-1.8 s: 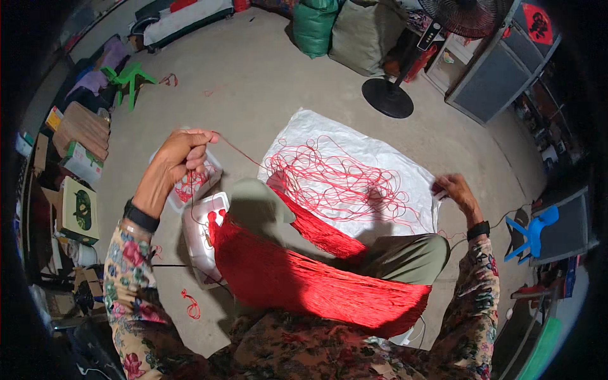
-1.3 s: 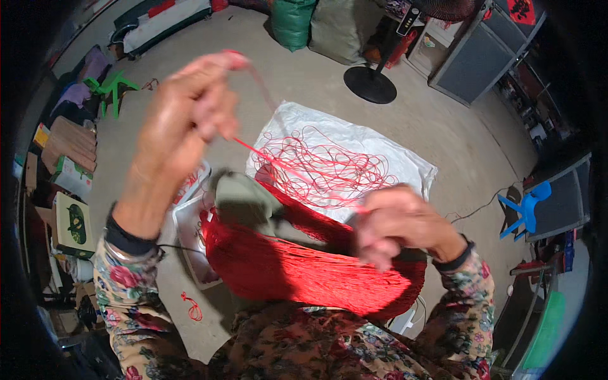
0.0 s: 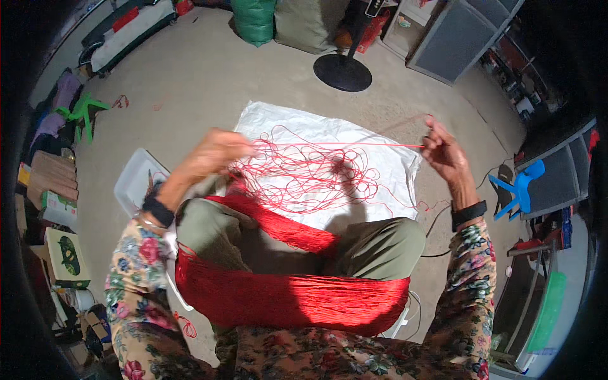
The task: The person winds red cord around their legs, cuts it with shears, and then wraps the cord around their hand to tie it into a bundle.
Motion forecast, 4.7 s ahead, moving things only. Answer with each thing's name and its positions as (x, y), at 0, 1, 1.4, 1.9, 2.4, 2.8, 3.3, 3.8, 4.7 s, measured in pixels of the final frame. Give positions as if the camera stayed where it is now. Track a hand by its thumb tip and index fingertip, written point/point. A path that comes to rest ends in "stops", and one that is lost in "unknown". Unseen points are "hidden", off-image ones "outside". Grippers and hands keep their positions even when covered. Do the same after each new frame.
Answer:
loose red cord: (318, 157) (247, 215) (291, 171) (312, 162) (283, 166) (318, 178) (318, 182) (312, 177) (321, 174)
large shears with blue and black handles: hidden hidden hidden hidden hidden hidden (391, 298) (347, 304) (337, 298)
left hand: (248, 151)/(249, 157) (217, 94)/(249, 105) (134, 96)/(144, 94) (166, 82)/(174, 83) (176, 106)/(184, 108) (194, 134)/(202, 136) (217, 136)/(223, 141) (208, 140)/(212, 145) (194, 85)/(204, 91)
right hand: (436, 123)/(427, 121) (264, 226)/(247, 220) (473, 196)/(467, 202) (474, 186)/(468, 190) (442, 153)/(438, 155) (440, 163)/(434, 156) (450, 303)/(446, 297) (344, 323)/(342, 322) (334, 334)/(332, 333)

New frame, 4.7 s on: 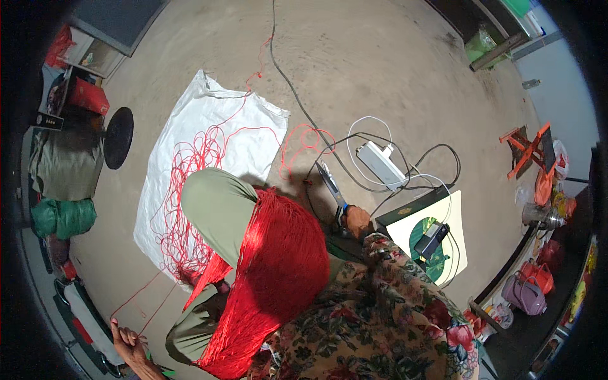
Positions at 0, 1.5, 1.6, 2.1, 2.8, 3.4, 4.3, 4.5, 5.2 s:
loose red cord: (179, 209) (183, 228) (183, 229) (183, 229) (183, 223) (149, 318) (141, 354) (143, 356) (140, 349)
large shears with blue and black handles: (335, 194) (359, 177) (360, 177) (359, 169) (354, 137) (166, 279) (170, 322) (157, 318) (165, 313)
left hand: (110, 325)/(113, 317) (132, 324)/(134, 317) (133, 324)/(134, 317) (132, 322)/(134, 314) (129, 313)/(131, 304) (127, 332)/(132, 326) (112, 347)/(121, 344) (110, 348)/(119, 344) (121, 346)/(129, 342)
right hand: (369, 217)/(367, 219) (358, 208)/(359, 206) (358, 208)/(358, 205) (362, 205)/(370, 190) (336, 184)/(351, 173) outside/(212, 323) (199, 377)/(209, 354) outside/(199, 348) (195, 376)/(204, 339)

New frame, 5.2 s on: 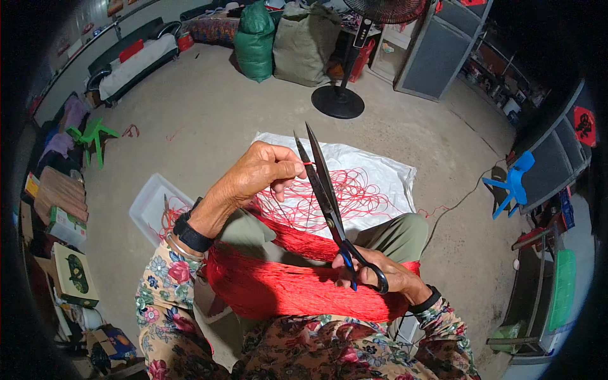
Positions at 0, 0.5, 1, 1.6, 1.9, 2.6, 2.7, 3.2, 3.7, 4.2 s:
loose red cord: (304, 195) (329, 186) (363, 191) (335, 196) (335, 195) (328, 195) (328, 195) (329, 194) (327, 192) (337, 195)
large shears with blue and black handles: (334, 220) (325, 222) (420, 218) (437, 301) (395, 323) (387, 320) stops
left hand: (302, 168)/(301, 178) (290, 182)/(289, 193) (271, 157)/(267, 161) (235, 123)/(236, 131) (242, 122)/(244, 130) (233, 129)/(235, 138) (235, 129)/(237, 138) (240, 131)/(242, 141) (241, 138)/(243, 147) (258, 143)/(259, 151)
right hand: (362, 275)/(336, 265) (368, 281)/(334, 283) (362, 271)/(337, 285) (409, 313)/(405, 324) (366, 337)/(366, 342) (356, 334)/(365, 336) (354, 335)/(364, 337) (348, 336)/(360, 335) (334, 344)/(336, 343) (381, 345)/(380, 341)

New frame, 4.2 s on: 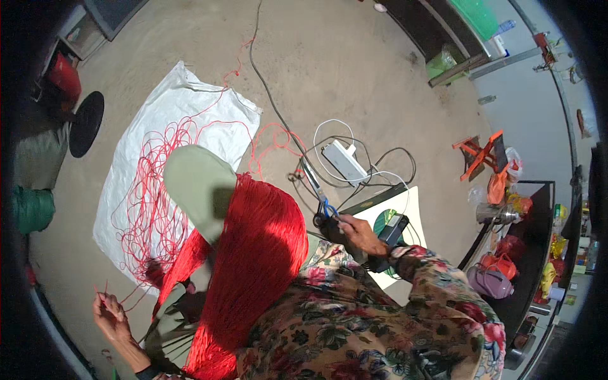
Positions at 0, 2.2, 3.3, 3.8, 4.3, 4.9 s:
loose red cord: (152, 204) (140, 221) (116, 282) (111, 316) (119, 336) (134, 365)
left hand: (95, 294)/(101, 297) (66, 255)/(68, 255) (128, 318)/(140, 326) (109, 335)/(117, 336) (108, 348)/(118, 344) unknown
right hand: (343, 224)/(338, 218) (391, 288)/(390, 284) (127, 274)/(121, 278) (124, 310)/(133, 314) (102, 316)/(108, 316) unknown

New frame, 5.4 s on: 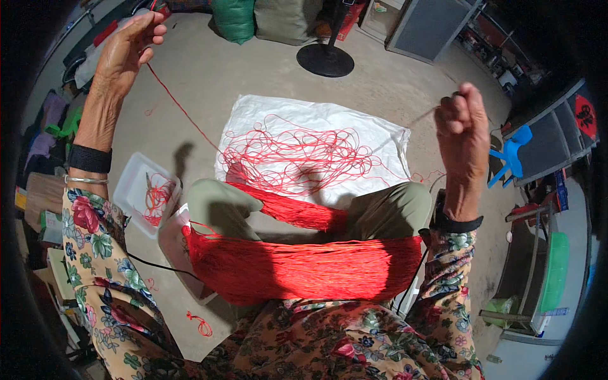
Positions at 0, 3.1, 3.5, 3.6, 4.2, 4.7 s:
loose red cord: (295, 157) (302, 163) (327, 185) (328, 183) (342, 149) (322, 139)
right hand: (484, 93)/(468, 88) (521, 103)/(511, 94) (556, 80)/(546, 60) (560, 71)/(551, 49) outside (370, 32)/(345, 44)

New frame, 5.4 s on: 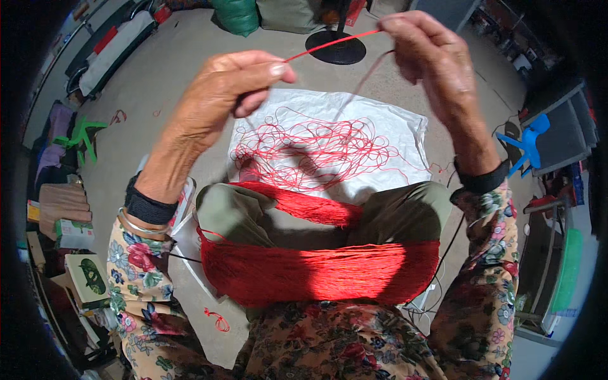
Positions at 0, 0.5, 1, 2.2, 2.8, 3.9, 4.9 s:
loose red cord: (313, 147) (299, 151) (305, 152) (189, 199) (158, 209) (173, 191) (193, 204)
left hand: (281, 66)/(286, 81) (169, 101)/(174, 105) (140, 113)/(144, 112) (32, 226)/(29, 221) (40, 258)/(43, 255) (85, 271)/(91, 273) (162, 182)/(174, 174)
right hand: (398, 27)/(383, 28) (503, 75)/(498, 74) (510, 101)/(507, 104) (509, 111)/(504, 108) (502, 100)/(499, 101) (417, 31)/(413, 34) (182, 149)/(189, 145)

